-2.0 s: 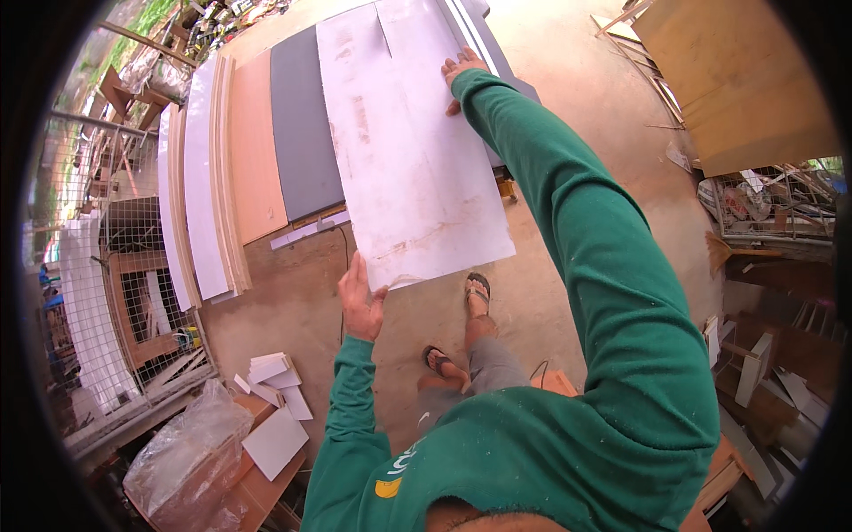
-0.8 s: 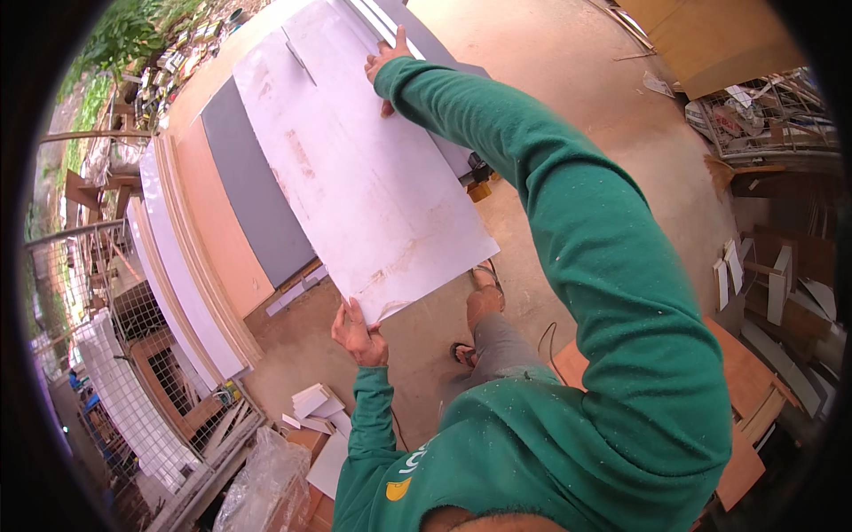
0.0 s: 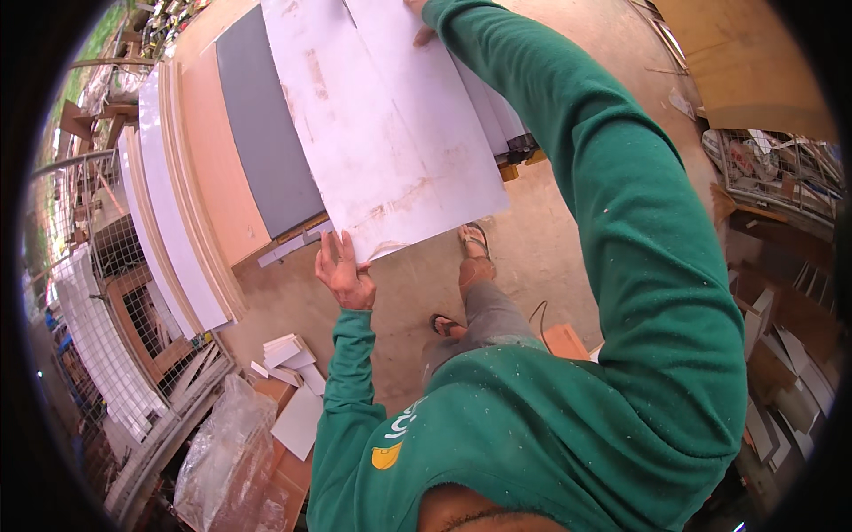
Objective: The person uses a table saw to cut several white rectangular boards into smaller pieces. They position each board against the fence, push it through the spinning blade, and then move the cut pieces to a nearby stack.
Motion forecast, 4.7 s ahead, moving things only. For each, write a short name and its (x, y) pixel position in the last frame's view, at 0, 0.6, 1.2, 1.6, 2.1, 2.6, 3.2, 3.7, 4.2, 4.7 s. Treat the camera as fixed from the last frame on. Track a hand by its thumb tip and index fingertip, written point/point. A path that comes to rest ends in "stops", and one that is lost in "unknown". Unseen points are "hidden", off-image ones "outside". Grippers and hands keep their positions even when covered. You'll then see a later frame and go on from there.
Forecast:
wide stained white board: (379, 117) (374, 93) (361, 63) (354, 45) (358, 38) (351, 38) (352, 41) (354, 42) (347, 29) (340, 14)
left hand: (359, 263)/(344, 232) (351, 249)/(337, 215) (345, 226)/(329, 190) (336, 210)/(324, 173) (338, 188)/(321, 155) (314, 192)/(304, 157) (322, 183)/(311, 149) (325, 166)/(311, 135) (323, 148)/(317, 116) (318, 127)/(313, 97)
right hand: (421, 47)/(409, 1) (405, 20)/outside (409, 21)/outside (403, 8)/outside outside (444, 132)/(434, 78) (457, 126)/(447, 72) (457, 111)/(446, 57) (451, 95)/(441, 42) (445, 73)/(432, 25)

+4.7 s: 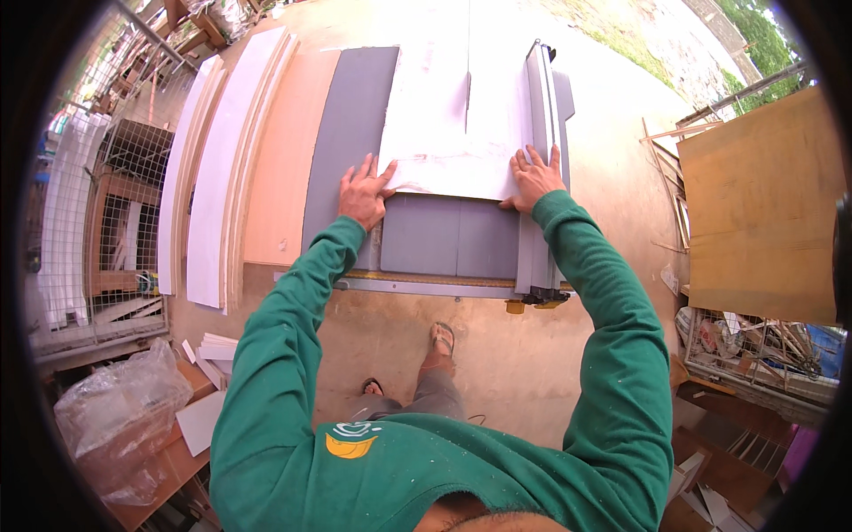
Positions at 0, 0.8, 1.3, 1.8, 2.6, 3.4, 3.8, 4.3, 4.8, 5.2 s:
wide stained white board: (457, 106) (458, 92) (461, 88) (460, 86) (460, 81) (430, 82) (431, 77) (428, 62) (372, 162) (360, 183)
narrow white board strip: hidden hidden hidden hidden hidden (496, 70) (499, 53) (496, 38) (497, 46) (517, 51)
left hand: (384, 190)/(395, 162) (384, 168)/(399, 142) (386, 156)/(400, 131) (385, 149)/(400, 125) (388, 135)/(401, 113) (382, 133)/(399, 107) (378, 132)/(393, 107) (383, 94)/(380, 90) (335, 302)/(330, 296) (331, 295)/(321, 284)
right hand: (507, 203)/(516, 157) (505, 185)/(516, 139) unknown

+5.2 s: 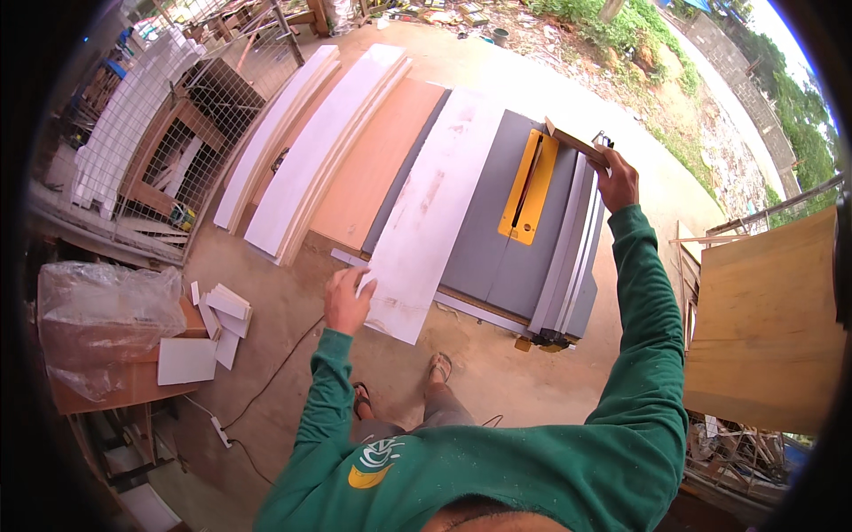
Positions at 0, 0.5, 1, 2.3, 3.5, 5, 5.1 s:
wide stained white board: (433, 202) (418, 213) (418, 213) (443, 200) (454, 361) (476, 354) (479, 351)
narrow white board strip: (580, 136) (555, 180) (406, 161) (294, 179) stops
left hand: (378, 282)/(372, 271) (557, 210)/(558, 211) (350, 259)/(362, 235) (371, 278)/(359, 253) (397, 456)/(389, 430) (410, 458)/(405, 433) (411, 455)/(406, 430)
right hand: (593, 161)/(597, 148) (588, 260)/(600, 232) (414, 245)/(409, 224) (432, 288)/(448, 285) (502, 341)/(520, 316) (527, 306)/(548, 242) (528, 302)/(550, 239)

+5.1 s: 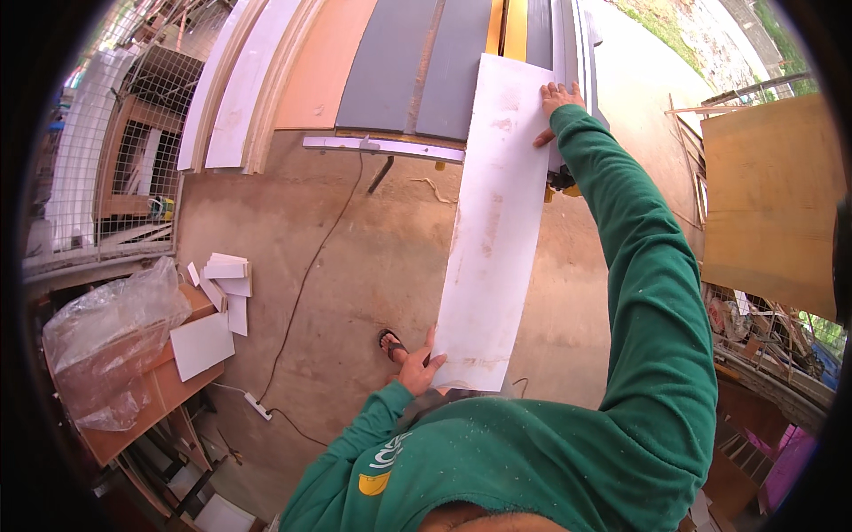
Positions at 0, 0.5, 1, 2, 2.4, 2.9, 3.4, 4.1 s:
wide stained white board: (495, 219) (499, 201) (504, 190) (509, 171) (510, 163) (513, 151) (514, 138) (515, 123)
left hand: (446, 359)/(435, 330) (449, 342)/(435, 311) (451, 332)/(436, 300) (456, 311)/(442, 278) (460, 299)/(446, 266) (464, 283)/(449, 253) (465, 270)/(452, 239) (469, 250)/(454, 220)
right hand: (538, 151)/(544, 85) (542, 136)/(545, 71) (546, 121)/(548, 65) (544, 106)/(547, 50) unknown

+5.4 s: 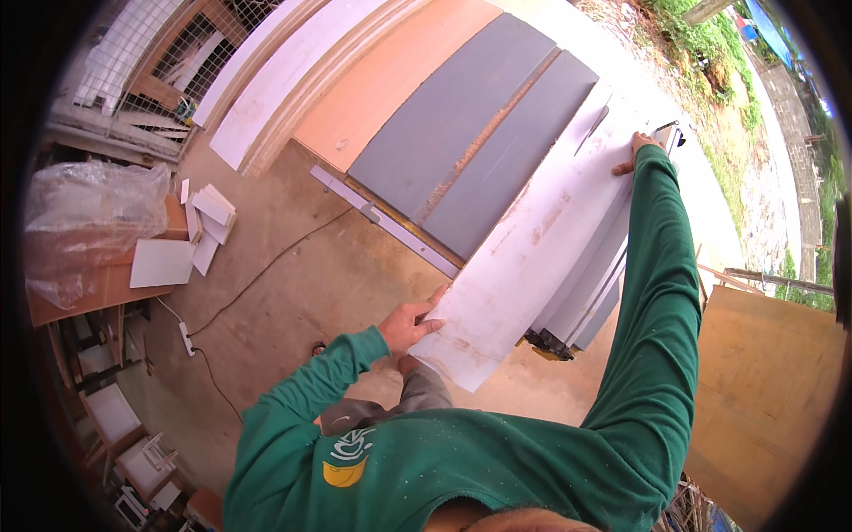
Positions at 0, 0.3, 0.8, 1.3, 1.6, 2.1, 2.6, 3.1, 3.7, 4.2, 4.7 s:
wide stained white board: (550, 226) (545, 220) (550, 210) (551, 220) (547, 220) (550, 218) (558, 202) (565, 189) (577, 175) (576, 169) (583, 169)
left hand: (442, 326)/(443, 294) (447, 316)/(449, 294) (453, 303)/(453, 264) (457, 293)/(458, 256) (427, 324)/(437, 295) (429, 317)/(447, 299) (441, 299)/(459, 280) (454, 280)/(471, 259) (471, 261)/(482, 240) (474, 243)/(493, 225) (484, 236)/(496, 220)
right hand: (618, 176)/(638, 140) (617, 166)/(638, 136) (624, 154)/(639, 129) (569, 219)/(602, 171) (575, 226)/(609, 176) (584, 225)/(615, 175) (592, 210)/(622, 162) (601, 194)/(626, 152) (608, 179)/(631, 143) (611, 167)/(634, 135) (606, 172)/(621, 147)

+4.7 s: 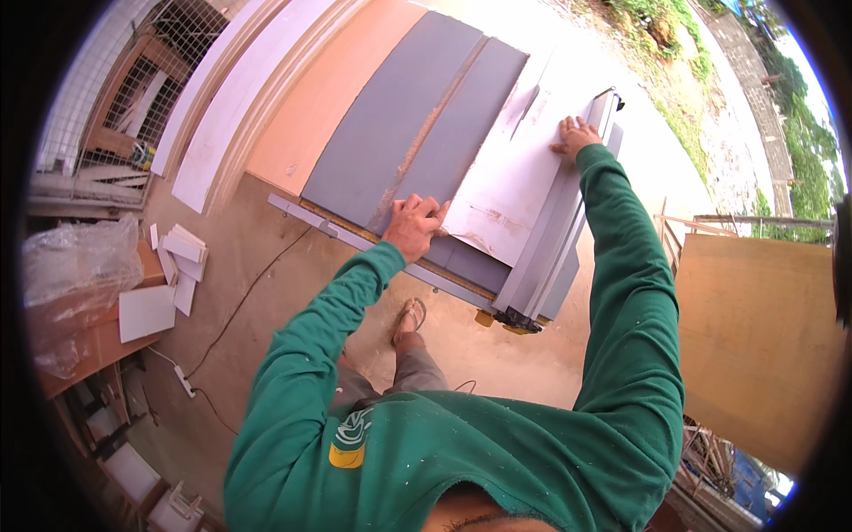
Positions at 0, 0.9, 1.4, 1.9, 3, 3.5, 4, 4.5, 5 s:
wide stained white board: (526, 149) (524, 134) (526, 135) (525, 133) (537, 117) (542, 111) (540, 110) (540, 104) (541, 102)
left hand: (440, 230)/(449, 213) (424, 205)/(432, 197) (429, 196)/(435, 186) (437, 186)/(446, 179) (458, 163)/(466, 159) (462, 155)/(468, 151) (470, 150)/(472, 147) (476, 144)/(476, 140) (480, 140)/(479, 130)
right hand: (551, 146)/(563, 120) (476, 241)/(507, 202) (481, 234)/(509, 200) (492, 220)/(517, 194) (511, 195)/(538, 163) (511, 189)/(542, 155) (513, 182)/(545, 150) unknown

